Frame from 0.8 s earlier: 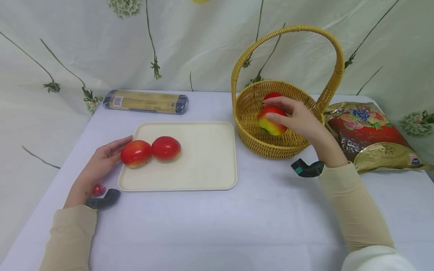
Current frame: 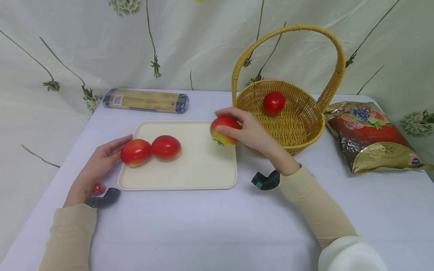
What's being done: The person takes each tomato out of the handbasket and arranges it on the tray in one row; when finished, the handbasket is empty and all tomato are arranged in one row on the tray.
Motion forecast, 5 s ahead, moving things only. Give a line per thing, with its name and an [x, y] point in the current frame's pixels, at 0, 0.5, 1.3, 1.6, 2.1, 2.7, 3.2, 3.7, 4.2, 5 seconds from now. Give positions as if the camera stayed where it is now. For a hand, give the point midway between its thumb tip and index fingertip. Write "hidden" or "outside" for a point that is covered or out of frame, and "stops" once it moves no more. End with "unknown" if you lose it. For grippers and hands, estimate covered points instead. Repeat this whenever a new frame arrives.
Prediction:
red and yellow tomato: [225, 131] [208, 141] [200, 145] [198, 151] [196, 148] stops
right hand: [208, 122] [189, 133] [182, 139] [184, 147] [181, 144] [183, 140] [194, 118] [241, 89] [275, 76] [287, 62]

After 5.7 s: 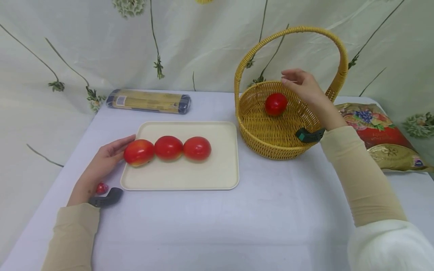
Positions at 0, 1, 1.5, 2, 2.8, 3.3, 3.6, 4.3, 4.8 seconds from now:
right hand: [273, 76] [272, 84] [270, 86] [269, 89] [268, 95] [268, 99] [267, 99] [267, 99] [267, 95]

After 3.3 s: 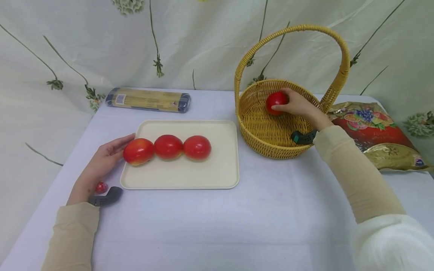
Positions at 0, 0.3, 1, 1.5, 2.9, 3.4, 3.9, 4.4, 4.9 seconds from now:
deep red tomato: [277, 104] [277, 104] [277, 104] [278, 100] [267, 93] [249, 111] [234, 137] [228, 149] [227, 149]
right hand: [268, 98] [268, 98] [268, 98] [267, 94] [256, 89] [239, 109] [223, 135] [218, 146] [218, 147]

